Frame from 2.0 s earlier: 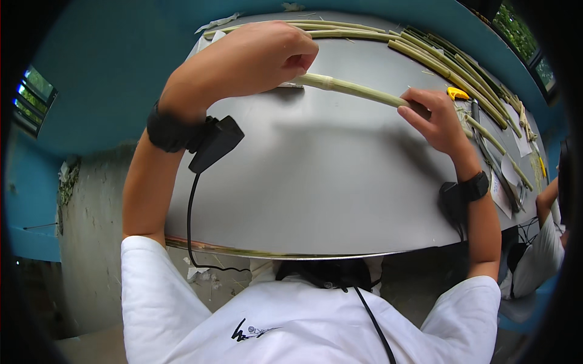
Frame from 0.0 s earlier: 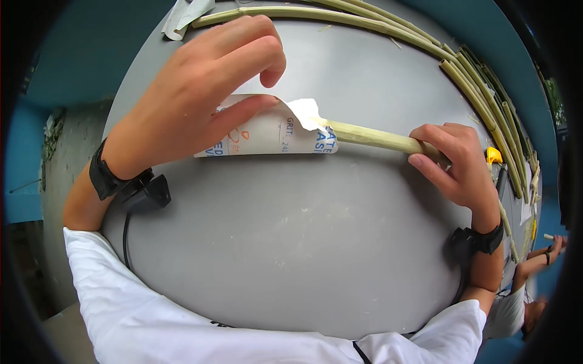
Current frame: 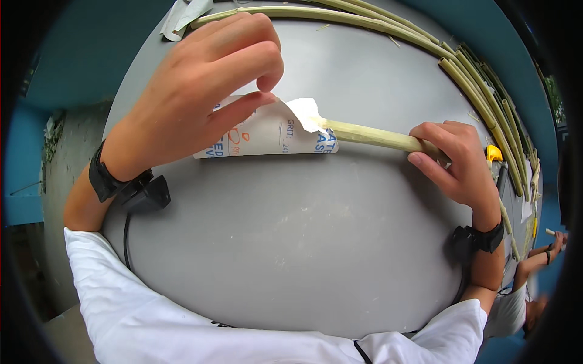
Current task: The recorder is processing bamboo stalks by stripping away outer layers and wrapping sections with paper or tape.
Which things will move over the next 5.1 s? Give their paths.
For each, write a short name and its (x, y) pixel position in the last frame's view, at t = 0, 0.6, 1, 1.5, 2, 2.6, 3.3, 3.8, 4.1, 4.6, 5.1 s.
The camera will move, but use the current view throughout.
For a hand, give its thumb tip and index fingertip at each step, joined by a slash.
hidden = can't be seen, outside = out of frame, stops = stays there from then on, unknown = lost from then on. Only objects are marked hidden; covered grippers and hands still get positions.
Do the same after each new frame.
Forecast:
pale green peeled bamboo stick: (353, 133) (350, 125) (358, 124) (329, 74) (325, 55) (317, 71) (319, 61) (315, 69) (327, 58) (318, 49) (320, 54)
white sandpaper sheet with blue print: (271, 129) (285, 118) (298, 119) (274, 91) (268, 79) (268, 86) (261, 67) (263, 76) (266, 81) (262, 72) (264, 75)
left hand: (260, 98)/(263, 89) (251, 143)/(276, 109) (282, 127)/(282, 95) (277, 105)/(246, 85) (278, 91)/(236, 98) (270, 98)/(235, 82) (262, 63)/(221, 61) (266, 76)/(221, 71) (279, 96)/(236, 102) (269, 90)/(234, 86) (268, 88)/(230, 88)
right hand: (413, 157)/(422, 146) (411, 152)/(424, 135) (362, 143)/(376, 143) (341, 93)/(369, 94) (334, 75)/(354, 55) (329, 78)/(360, 80) (329, 66)/(371, 94) (328, 83)/(364, 107) (332, 76)/(364, 58) (336, 66)/(365, 46) (331, 66)/(364, 55)

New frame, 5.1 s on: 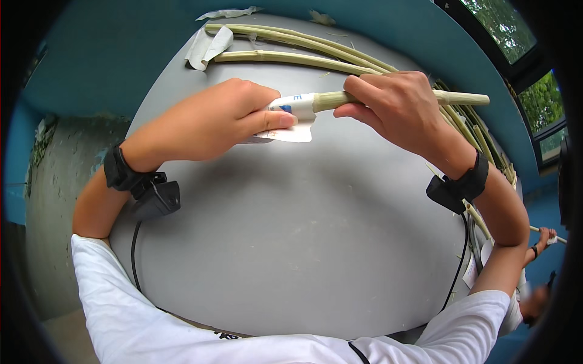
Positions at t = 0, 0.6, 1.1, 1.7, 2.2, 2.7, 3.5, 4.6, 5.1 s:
pale green peeled bamboo stick: (328, 101) (326, 105) (327, 108) (326, 108) (323, 105) (325, 102) (330, 108) (328, 112) (329, 116)
left hand: (287, 125)/(255, 121) (287, 133)/(256, 124) (290, 135)/(256, 131) (288, 127)/(255, 120) (287, 125)/(255, 117) (290, 124)/(257, 117) (281, 113)/(249, 98) (281, 124)/(250, 112) (278, 123)/(247, 118)
right hand: (335, 111)/(358, 102) (334, 118)/(358, 109) (337, 126)/(361, 113) (345, 119)/(366, 118) (347, 111)/(363, 102) (346, 116)/(369, 104) (359, 122)/(378, 137) (362, 132)/(384, 132) (364, 133)/(382, 138)

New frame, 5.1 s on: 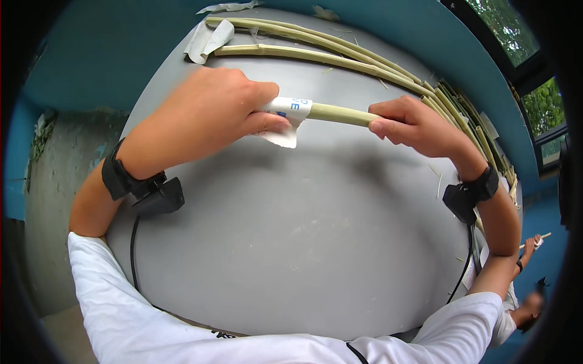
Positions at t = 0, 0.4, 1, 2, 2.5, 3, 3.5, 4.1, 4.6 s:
pale green peeled bamboo stick: (332, 113) (335, 127) (349, 120) (351, 103) (347, 103) (350, 97) (345, 103) stops
white sandpaper sheet with blue print: (281, 114) (279, 122) (275, 115) (274, 105) (276, 107) (278, 103) (272, 101) (272, 106) (273, 98)
left hand: (279, 119)/(246, 114) (278, 124)/(247, 113) (274, 122)/(247, 112) (275, 117)/(242, 109) (284, 120)/(246, 116) (281, 116)/(246, 103) (270, 112)/(245, 94) (275, 118)/(244, 106) (268, 108)/(245, 87)
right hand: (367, 131)/(385, 137) (365, 144)/(379, 156) (369, 128)/(384, 150) (366, 117)/(390, 112) (367, 117)/(389, 110) (374, 115)/(395, 107) (367, 123)/(387, 119) (362, 124)/(386, 120) (365, 124)/(389, 141)

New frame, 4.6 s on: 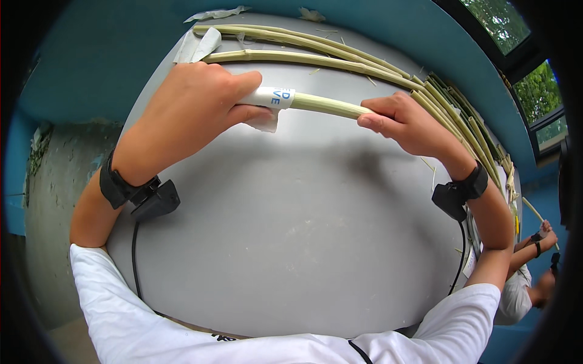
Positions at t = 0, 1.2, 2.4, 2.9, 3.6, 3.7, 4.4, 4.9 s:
pale green peeled bamboo stick: (332, 106) (334, 106) (329, 117) (327, 113) (329, 111) (329, 108) (340, 112) (346, 104)
white sandpaper sheet with blue print: (262, 102) (263, 109) (259, 119) (250, 107) (251, 101) (251, 98) (260, 102) (265, 94)
left hand: (258, 113)/(235, 93) (260, 127)/(234, 111) (263, 129)/(240, 127) (258, 114)/(232, 112) (259, 106)/(239, 96) (261, 102)/(241, 92) (264, 98)/(260, 80) (259, 105)/(263, 79)
right hand: (355, 123)/(380, 138) (353, 124)/(378, 117) (354, 131)/(373, 124) (351, 132)/(366, 126) (352, 127)/(371, 126) (354, 126)/(373, 126) (365, 123)/(381, 128) (370, 118)/(383, 125)

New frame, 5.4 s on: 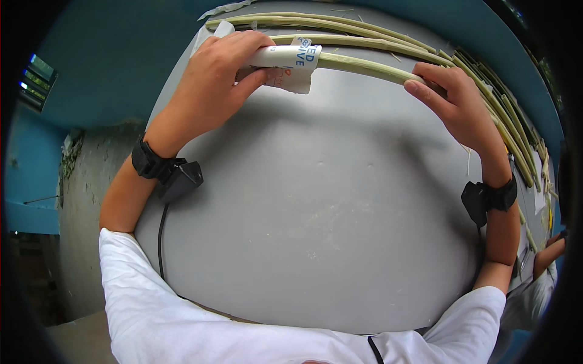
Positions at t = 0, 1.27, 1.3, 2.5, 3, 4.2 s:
pale green peeled bamboo stick: (372, 68) (385, 76) (384, 75) (394, 94) (390, 95) (350, 104)
white sandpaper sheet with blue print: (280, 64) (251, 21) (250, 21) (286, 80) (283, 92) (291, 110)
left hand: (267, 74)/(272, 53) (245, 30)/(242, 16) (245, 30)/(242, 16) (281, 87)/(291, 64) (272, 76)/(279, 69) (286, 118)/(285, 96)
right hand: (405, 84)/(420, 95) (425, 86)/(444, 104) (424, 87)/(443, 104) (417, 103)/(436, 108) (417, 105)/(436, 105) (372, 114)/(395, 116)

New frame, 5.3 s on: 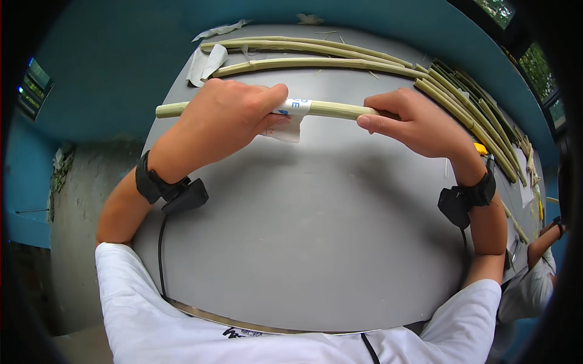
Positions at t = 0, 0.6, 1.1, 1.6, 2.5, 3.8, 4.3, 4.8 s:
pale green peeled bamboo stick: (319, 108) (364, 77) (380, 79) (360, 63) (374, 60) (366, 72) (358, 66) (357, 66)
white sandpaper sheet with blue print: (281, 116) (357, 86) (367, 83) (341, 76) (360, 68) (345, 77) (334, 74) (329, 77)
left hand: (281, 117)/(266, 106) (371, 97)/(337, 86) (377, 89)/(351, 77) (377, 77)/(341, 89) (359, 68)/(345, 55) (355, 79)/(327, 69) (352, 82)/(314, 84) (354, 81)/(319, 87)
right hand: (356, 118)/(382, 131) (391, 103)/(407, 107) (392, 101)/(406, 106) (378, 66)/(390, 63) (378, 86)/(399, 85) (379, 91)/(393, 94) (369, 77)/(384, 73) (371, 72)/(384, 67)

